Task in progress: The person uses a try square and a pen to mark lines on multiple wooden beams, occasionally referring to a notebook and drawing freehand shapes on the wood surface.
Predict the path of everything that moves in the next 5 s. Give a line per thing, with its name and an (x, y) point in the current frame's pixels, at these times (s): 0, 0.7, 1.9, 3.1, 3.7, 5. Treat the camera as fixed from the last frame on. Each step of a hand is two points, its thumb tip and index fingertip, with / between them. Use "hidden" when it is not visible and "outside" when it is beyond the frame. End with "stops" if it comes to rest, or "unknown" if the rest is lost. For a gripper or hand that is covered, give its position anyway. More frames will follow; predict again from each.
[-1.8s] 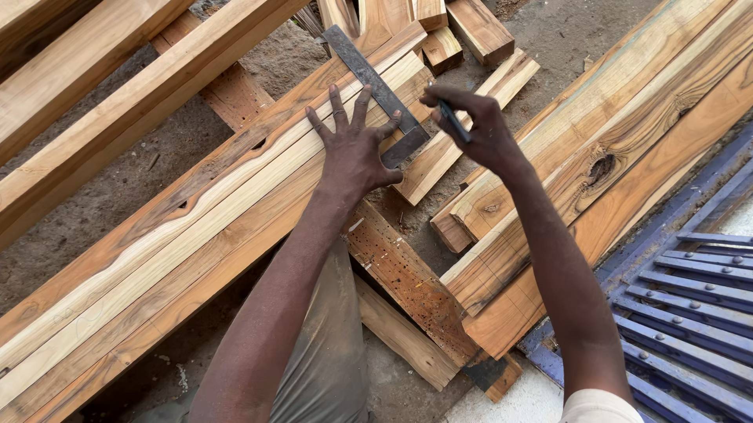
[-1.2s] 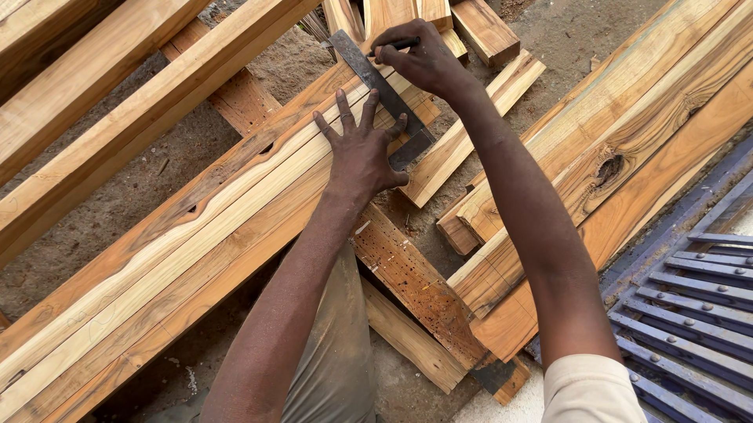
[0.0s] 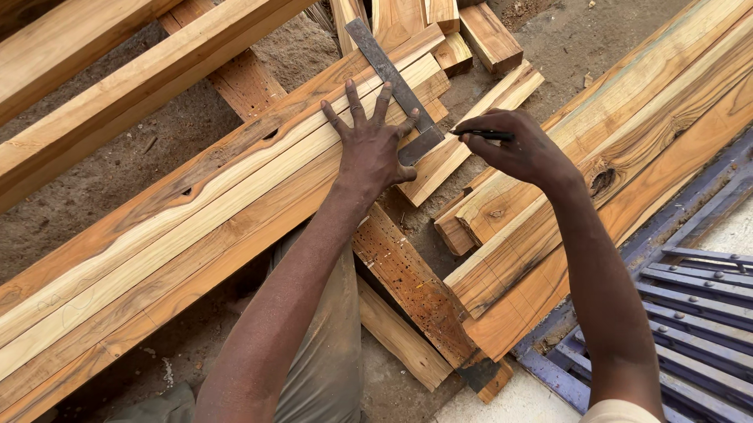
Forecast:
metal try square: (400, 90) (400, 90) (402, 84) (395, 78) (208, 240) (87, 346)
black pen: (482, 134) (474, 126) (399, 23) (466, 106) (347, 309) (177, 382)
left hand: (413, 182)/(416, 118) (416, 180)/(415, 115) (413, 178)/(417, 110) (414, 170)/(414, 119) (204, 299)/(203, 283) (120, 404)/(101, 381)
right hand: (465, 142)/(459, 134) (456, 126)/(449, 115) (385, 23)/(382, 18) (452, 117)/(450, 113) (320, 310)/(314, 292) (142, 381)/(148, 371)

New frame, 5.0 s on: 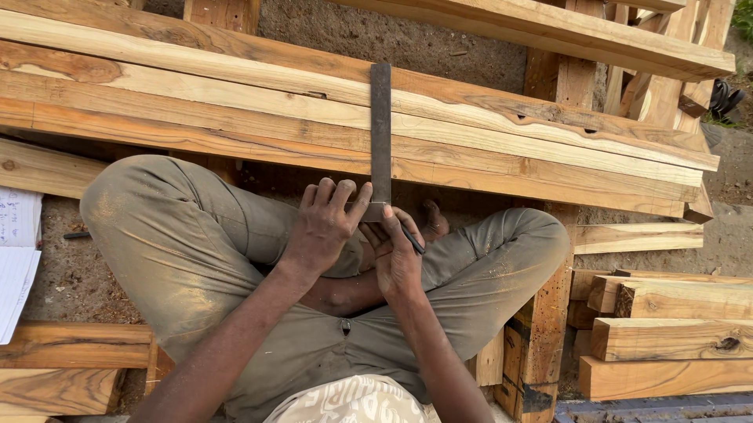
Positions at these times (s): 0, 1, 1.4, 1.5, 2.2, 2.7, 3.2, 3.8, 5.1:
metal try square: (381, 153) (388, 137) (388, 134) (389, 133) (388, 133) (387, 134) (390, 131) (410, 137) (424, 136)
black pen: (409, 236) (411, 209) (414, 208) (412, 208) (431, 89) (421, 175) (430, 86) (470, 199) (485, 113)
left hand: (348, 210)/(366, 185) (355, 202)/(386, 173) (355, 198)/(385, 175) (351, 191)/(385, 172) (352, 193)/(385, 170) (351, 189)/(387, 166) (355, 196)/(388, 167) (374, 210)/(410, 173) (392, 191)/(430, 168)
right hand: (393, 213)/(386, 208) (393, 190)/(384, 189) (394, 190)/(383, 188) (396, 189)/(382, 189) (415, 78)/(411, 73) (413, 168)/(406, 160) (417, 73)/(413, 67) (450, 195)/(459, 179) (471, 105)/(480, 83)

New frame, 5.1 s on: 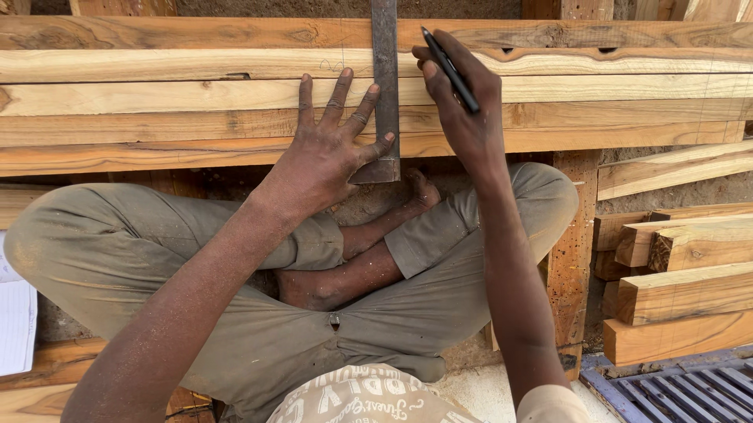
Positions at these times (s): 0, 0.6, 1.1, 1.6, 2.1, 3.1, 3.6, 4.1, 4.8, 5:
metal try square: (386, 100) (390, 100) (393, 96) (254, 137) outside outside outside outside outside outside
black pen: (451, 69) (438, 179) (432, 97) (425, 218) outside (35, 167) (100, 164) (97, 162) outside outside
left hand: (356, 173)/(397, 141) (354, 163)/(396, 140) (355, 162)/(402, 140) (221, 195)/(215, 171) outside outside (18, 189)/(44, 168) (26, 189)/(49, 162) (5, 198)/(46, 162) (7, 201)/(47, 163)
right hand: (429, 62)/(442, 25) (424, 179)/(416, 156) (417, 93)/(418, 78) (394, 209)/(401, 174) outside (45, 187)/(82, 181) (92, 176)/(107, 168) (91, 175)/(100, 172) outside outside

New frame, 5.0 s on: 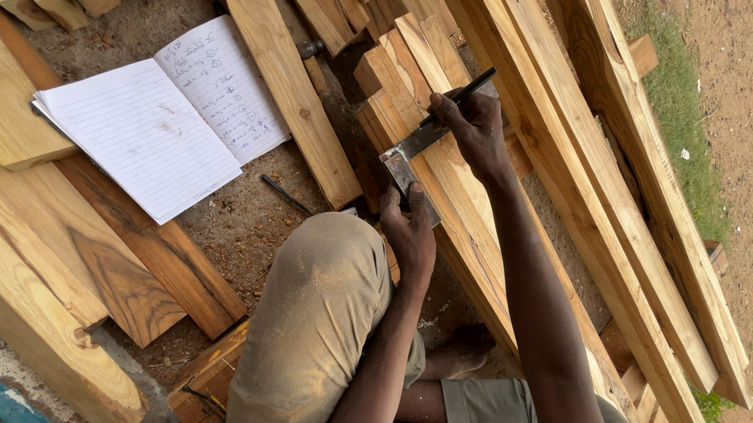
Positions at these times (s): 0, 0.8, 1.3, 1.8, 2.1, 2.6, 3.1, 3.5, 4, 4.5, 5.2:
metal try square: (422, 137) (435, 141) (436, 136) (427, 136) (428, 136) (436, 141) (412, 108) stops
black pen: (459, 96) (491, 83) (519, 61) (455, 96) (463, 92) (553, 73) (479, 173) (480, 173) (480, 173) (484, 78) (457, 51)
left hand: (416, 187)/(407, 174) (422, 193)/(413, 178) (419, 194)/(409, 177) (420, 187)/(406, 169) (422, 188)/(408, 172) (424, 193)/(415, 176) (400, 154)/(378, 141) (399, 157)/(384, 142) (400, 156)/(390, 145) stops
right hand: (438, 100)/(433, 108) (476, 86)/(471, 96) (499, 58)/(501, 69) (432, 106)/(428, 109) (440, 103)/(438, 112) (517, 68)/(513, 70) (468, 162)/(467, 149) (469, 164)/(469, 151) (469, 164)/(469, 152) (471, 72)/(453, 90) (434, 55)/(435, 71)

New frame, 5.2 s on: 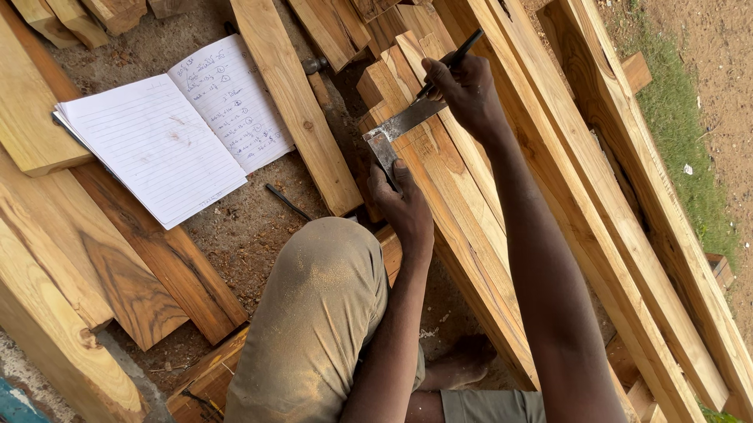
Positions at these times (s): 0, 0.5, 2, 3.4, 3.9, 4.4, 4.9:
metal try square: (407, 119) (411, 117) (401, 110) (417, 103) (520, 175) (516, 408) outside
black pen: (451, 63) (490, 50) (452, 91) (385, 110) (658, 349) outside outside
left hand: (399, 162)/(386, 153) (400, 164)/(381, 154) (389, 153)/(377, 145) (397, 160)/(371, 146) (461, 206)/(472, 215) (519, 416)/(502, 414) outside
right hand: (429, 66)/(430, 82) (468, 49)/(472, 61) (434, 89)/(425, 94) (363, 108)/(386, 119) (657, 331)/(664, 312) outside outside/(513, 422)

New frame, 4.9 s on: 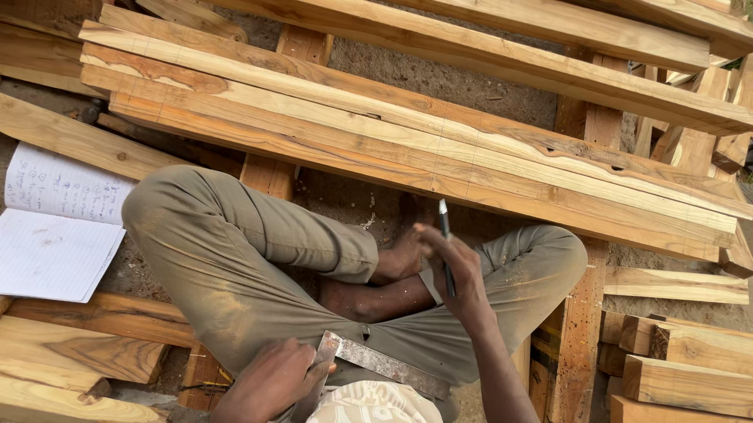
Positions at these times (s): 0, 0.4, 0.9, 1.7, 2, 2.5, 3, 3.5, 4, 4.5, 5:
black pen: (446, 247) (474, 203) (490, 204) (496, 292) (440, 294) (419, 286) (448, 279) (398, 284) (385, 280) (382, 294) (384, 277)
long orange-grained wooden beam: (400, 173) (400, 173) (394, 182) (353, 244) (323, 257) (329, 248) (331, 249) (332, 249) (331, 245) (346, 247) (353, 221)
left hand: (329, 367)/(306, 364) (338, 163)/(330, 172) (345, 169)/(362, 168) (310, 253)/(306, 200) (281, 268)/(289, 229) (283, 264)/(297, 235) (291, 263)/(299, 236) (327, 280)/(328, 249) (325, 279)/(327, 247) (337, 274)/(328, 241) (343, 259)/(345, 238)
right hand: (425, 252)/(420, 228) (451, 210)/(465, 177) (477, 207)/(477, 190) (465, 267)/(462, 269) (427, 319)/(426, 269) (393, 275)/(387, 261) (415, 268)/(410, 259) (364, 270)/(367, 259) (352, 263)/(352, 257) (351, 278)/(353, 270) (347, 264)/(358, 256)

